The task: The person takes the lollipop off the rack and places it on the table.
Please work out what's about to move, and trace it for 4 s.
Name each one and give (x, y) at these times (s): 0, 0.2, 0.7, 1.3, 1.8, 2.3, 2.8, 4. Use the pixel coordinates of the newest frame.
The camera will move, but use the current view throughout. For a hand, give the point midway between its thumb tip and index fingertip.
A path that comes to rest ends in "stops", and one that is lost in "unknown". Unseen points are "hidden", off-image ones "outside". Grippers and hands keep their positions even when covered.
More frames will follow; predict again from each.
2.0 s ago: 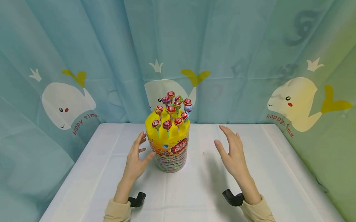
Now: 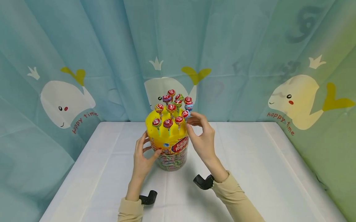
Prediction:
blue-wrapped lollipop: (185, 114) (185, 114) (186, 114) (194, 112) (203, 122) (206, 126) (204, 127) (201, 140)
right hand: (187, 119) (187, 119) (188, 118) (195, 116) (202, 126) (206, 130) (206, 132) (203, 144)

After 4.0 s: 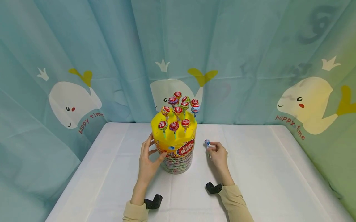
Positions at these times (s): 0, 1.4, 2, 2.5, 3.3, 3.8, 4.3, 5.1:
right hand: (209, 147) (210, 149) (210, 143) (210, 138) (200, 130) (190, 130) (188, 129) (189, 126)

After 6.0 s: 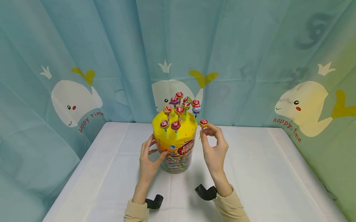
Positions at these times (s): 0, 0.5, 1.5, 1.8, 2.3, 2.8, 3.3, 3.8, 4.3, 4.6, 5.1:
orange-wrapped lollipop: (204, 125) (210, 129) (214, 132) (215, 135) (214, 140) (213, 144) (213, 146) stops
right hand: (204, 129) (210, 134) (215, 138) (216, 141) (216, 146) (216, 149) (216, 150) (215, 151) (215, 151) (214, 148) (215, 140)

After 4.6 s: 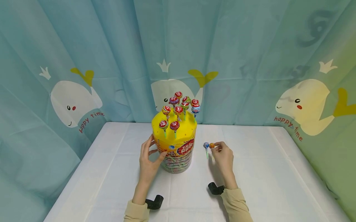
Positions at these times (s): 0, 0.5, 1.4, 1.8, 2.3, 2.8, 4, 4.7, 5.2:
blue-wrapped lollipop: (195, 109) (195, 109) (195, 109) (195, 109) (196, 109) (196, 109) (209, 119) (219, 130) (220, 132)
right hand: (214, 147) (215, 140) (209, 121) (203, 115) (197, 114) (197, 114) (210, 125) (220, 136) (221, 139)

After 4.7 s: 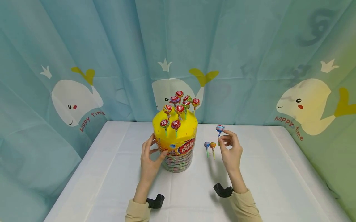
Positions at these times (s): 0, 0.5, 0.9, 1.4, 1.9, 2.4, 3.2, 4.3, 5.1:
blue-wrapped lollipop: (220, 129) (221, 132) (221, 135) (221, 140) (220, 144) (219, 146) (219, 146) hidden hidden
right hand: (221, 135) (222, 138) (223, 141) (224, 145) (224, 148) (224, 150) (223, 151) (212, 133) (202, 120)

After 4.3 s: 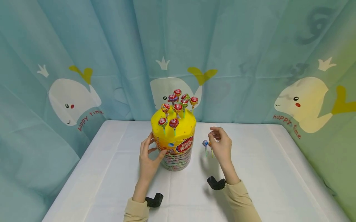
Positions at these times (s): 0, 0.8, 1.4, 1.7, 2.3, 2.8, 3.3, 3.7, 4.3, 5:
orange and red wrapped lollipop: (194, 101) (194, 101) (194, 101) (194, 101) (194, 100) (196, 97) (203, 100) (210, 108) (214, 121) (222, 130)
right hand: (210, 132) (200, 118) (195, 108) (194, 108) (194, 107) (195, 103) (202, 107) (209, 115) (214, 128) (223, 137)

